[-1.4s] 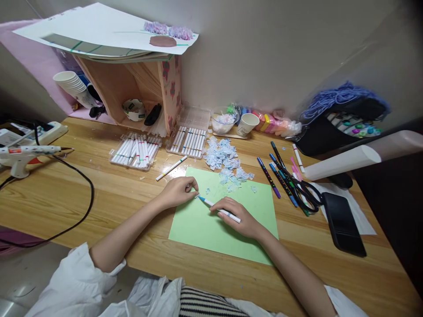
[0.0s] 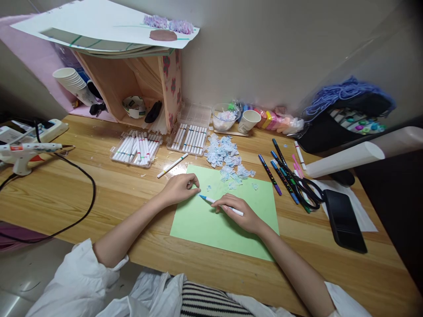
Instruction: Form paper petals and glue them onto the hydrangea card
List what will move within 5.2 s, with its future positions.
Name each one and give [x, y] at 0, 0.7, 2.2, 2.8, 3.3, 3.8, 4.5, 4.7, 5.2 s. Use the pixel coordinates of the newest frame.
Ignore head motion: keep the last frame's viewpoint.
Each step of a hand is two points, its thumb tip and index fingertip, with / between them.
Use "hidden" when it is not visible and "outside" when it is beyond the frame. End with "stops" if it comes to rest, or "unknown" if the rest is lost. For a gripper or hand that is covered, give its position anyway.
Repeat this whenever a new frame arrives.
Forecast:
white marker with pale yellow end: [172, 166] [172, 166] hidden [169, 139] [172, 143] stops
pile of light blue paper petals: [225, 157] [225, 157] [225, 157] [225, 157] [227, 160] [221, 150] [221, 150] [217, 147] [221, 147]
left hand: [200, 190]/[196, 187] [202, 193]/[209, 184] [175, 143]/[177, 142] [141, 154]/[149, 153] [203, 192]/[206, 188] [211, 184]/[216, 174] [205, 143]/[208, 142] [133, 82]/[148, 99] [60, 72]/[89, 93]
right hand: [223, 206]/[213, 208] [224, 203]/[216, 198] [179, 166]/[177, 167] [174, 135]/[168, 137] [243, 179]/[247, 187] [261, 183]/[250, 185] [244, 184]/[238, 189] [238, 145]/[232, 150] [170, 25]/[170, 37]

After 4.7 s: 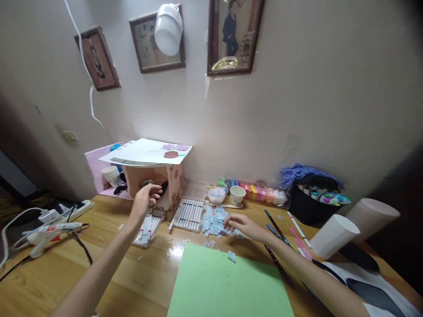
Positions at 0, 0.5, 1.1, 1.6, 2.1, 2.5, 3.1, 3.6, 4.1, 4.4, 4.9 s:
white hydrangea card: [151, 151] [149, 153] [154, 166] [199, 238] [209, 240] [208, 244] outside outside outside outside outside
left hand: [153, 184]/[160, 190] [119, 185]/[128, 191] [94, 184]/[118, 183] [167, 235]/[167, 235] [181, 238]/[179, 237] [183, 246]/[180, 246] [210, 261]/[211, 265] [205, 268]/[203, 263] [212, 291]/[207, 273] [205, 243]/[203, 240] [207, 237]/[203, 236]
right hand: [226, 222]/[224, 227] [177, 152]/[178, 154] [196, 163]/[199, 161] [238, 219]/[237, 215] [241, 225]/[240, 218] [240, 225]/[238, 216] [256, 267]/[242, 252] [249, 238]/[247, 235] [302, 267]/[302, 265] [312, 265]/[312, 266] [304, 248]/[308, 248]

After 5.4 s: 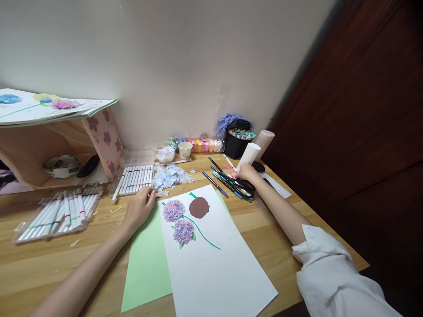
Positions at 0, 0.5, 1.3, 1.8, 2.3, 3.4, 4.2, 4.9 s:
tan sculpting stick: hidden [227, 162] [217, 224] [208, 200] [219, 204] [208, 206] [208, 206] [210, 204]
light blue paper petal: hidden hidden [157, 192] [187, 202] stops
left hand: [155, 192]/[156, 194] [155, 194]/[156, 195] [159, 189]/[158, 193] [187, 200]/[186, 203] stops
right hand: [235, 177]/[239, 176] [226, 166]/[227, 167] [219, 207]/[217, 210] [207, 194]/[209, 193] [206, 197]/[203, 205] [195, 205]/[199, 207] [196, 204]/[198, 206] [198, 202]/[202, 205]

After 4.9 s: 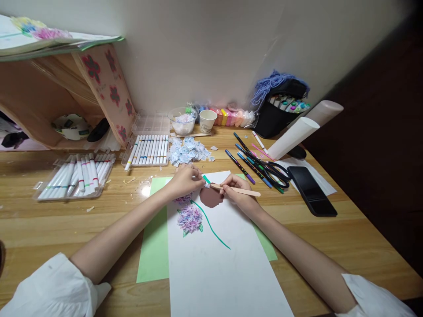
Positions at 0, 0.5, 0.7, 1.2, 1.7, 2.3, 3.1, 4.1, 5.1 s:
tan sculpting stick: [236, 189] [231, 195] [234, 193] [239, 188] [239, 188] [243, 188] [235, 200] [230, 199] [228, 185]
light blue paper petal: hidden hidden hidden hidden [186, 149] [203, 185] stops
left hand: [205, 181]/[203, 184] [205, 181]/[204, 185] [205, 181]/[204, 183] [190, 153]/[190, 152] [186, 147]/[187, 150] [200, 181]/[201, 181] [200, 187]/[203, 182] [200, 186]/[204, 181] [197, 181]/[199, 182]
right hand: [220, 185]/[224, 189] [216, 192]/[218, 192] [220, 189]/[222, 191] [224, 182]/[227, 186] [225, 182]/[227, 186] [227, 180]/[225, 181] [224, 199]/[221, 201] [219, 198]/[215, 199] [217, 187]/[215, 190]

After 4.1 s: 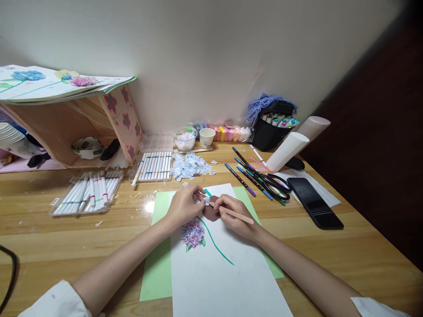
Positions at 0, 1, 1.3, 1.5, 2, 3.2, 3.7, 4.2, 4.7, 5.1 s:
tan sculpting stick: [231, 212] [229, 198] [228, 204] [230, 204] [229, 202] [229, 201] [229, 202] [231, 204] [226, 209] [228, 209]
right hand: [221, 211]/[217, 212] [218, 201]/[216, 203] [218, 203]/[217, 208] [219, 203]/[217, 207] [219, 202]/[218, 207] [219, 197]/[217, 205] [220, 199]/[218, 206] [221, 200]/[220, 208] [216, 200]/[218, 210] [218, 201]/[219, 210]

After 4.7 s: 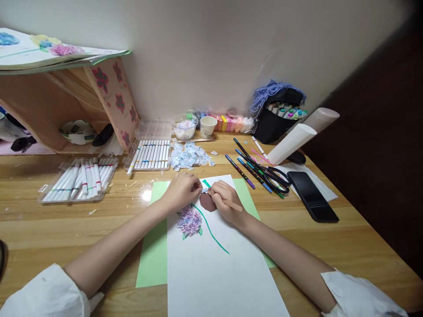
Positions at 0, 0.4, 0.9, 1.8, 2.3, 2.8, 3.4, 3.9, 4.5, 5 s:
tan sculpting stick: [225, 201] [227, 200] [228, 201] [228, 194] [236, 192] [237, 193] [238, 193] [238, 193] [240, 194] [235, 201]
light blue paper petal: hidden hidden hidden hidden hidden hidden [183, 156] [182, 157] [190, 166] [205, 193]
left hand: [199, 188]/[200, 191] [200, 188]/[200, 191] [200, 188]/[200, 191] [197, 181]/[197, 185] [181, 164]/[181, 165] [192, 163]/[190, 162] [186, 159]/[186, 155] [185, 156]/[186, 158] [194, 170]/[193, 163] [203, 192]/[206, 185]
right hand: [215, 192]/[217, 201] [217, 192]/[218, 201] [217, 192]/[219, 202] [218, 190]/[218, 199] [225, 188]/[225, 197] [227, 187]/[225, 197] [227, 187]/[226, 196] [227, 187]/[226, 196] [229, 187]/[226, 196] [223, 193]/[223, 205]

